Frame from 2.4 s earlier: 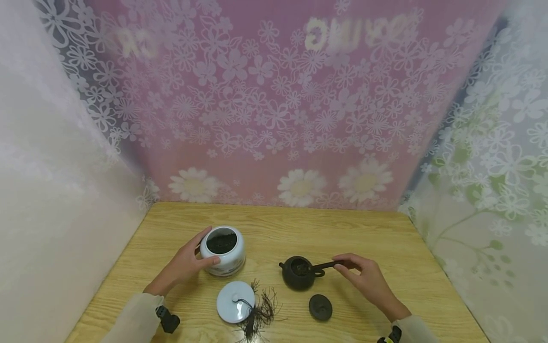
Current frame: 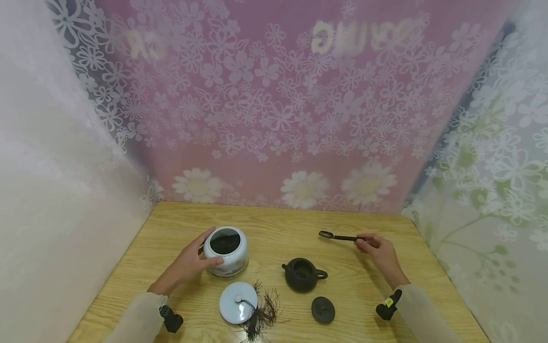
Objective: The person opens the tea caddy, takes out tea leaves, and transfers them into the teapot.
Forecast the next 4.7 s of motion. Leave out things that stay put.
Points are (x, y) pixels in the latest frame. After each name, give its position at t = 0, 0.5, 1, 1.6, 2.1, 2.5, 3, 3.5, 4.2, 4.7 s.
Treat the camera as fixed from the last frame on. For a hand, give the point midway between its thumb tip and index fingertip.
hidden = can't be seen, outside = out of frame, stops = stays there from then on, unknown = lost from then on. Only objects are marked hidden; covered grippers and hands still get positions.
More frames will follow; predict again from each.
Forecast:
small dark teapot lid: (323, 310) (323, 310) (323, 310) (323, 310) (323, 310) (323, 310) (323, 310) (323, 310) (324, 310) (322, 287)
right hand: (362, 237) (361, 241) (360, 250) (358, 257) (355, 250) (346, 256) (332, 279) (326, 296) (325, 305) (324, 284)

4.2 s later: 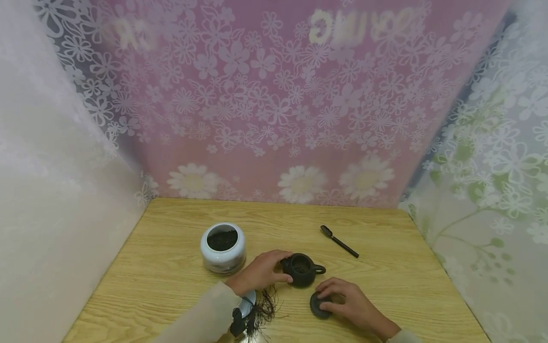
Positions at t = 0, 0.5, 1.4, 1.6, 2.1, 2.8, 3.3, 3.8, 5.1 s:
small dark teapot lid: (322, 305) (320, 283) (304, 263) (303, 263) stops
right hand: (324, 301) (322, 280) (306, 260) (305, 261) (304, 262) (302, 254) (282, 252) (255, 259) (238, 296)

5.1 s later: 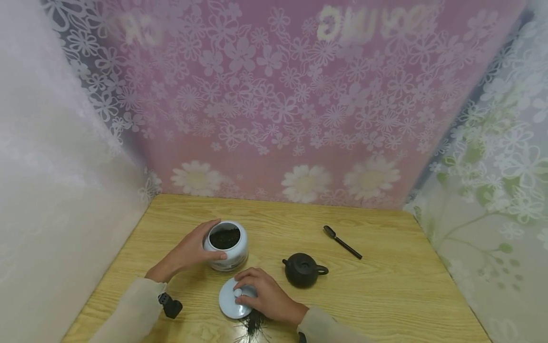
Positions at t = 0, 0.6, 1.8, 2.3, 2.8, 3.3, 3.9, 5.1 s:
white tea caddy lid with tassel: (238, 297) (237, 280) (230, 227) (226, 233) (227, 232) (225, 234) stops
right hand: (240, 295) (245, 274) (238, 221) (232, 228) (231, 226) (228, 228) (221, 229) (221, 227)

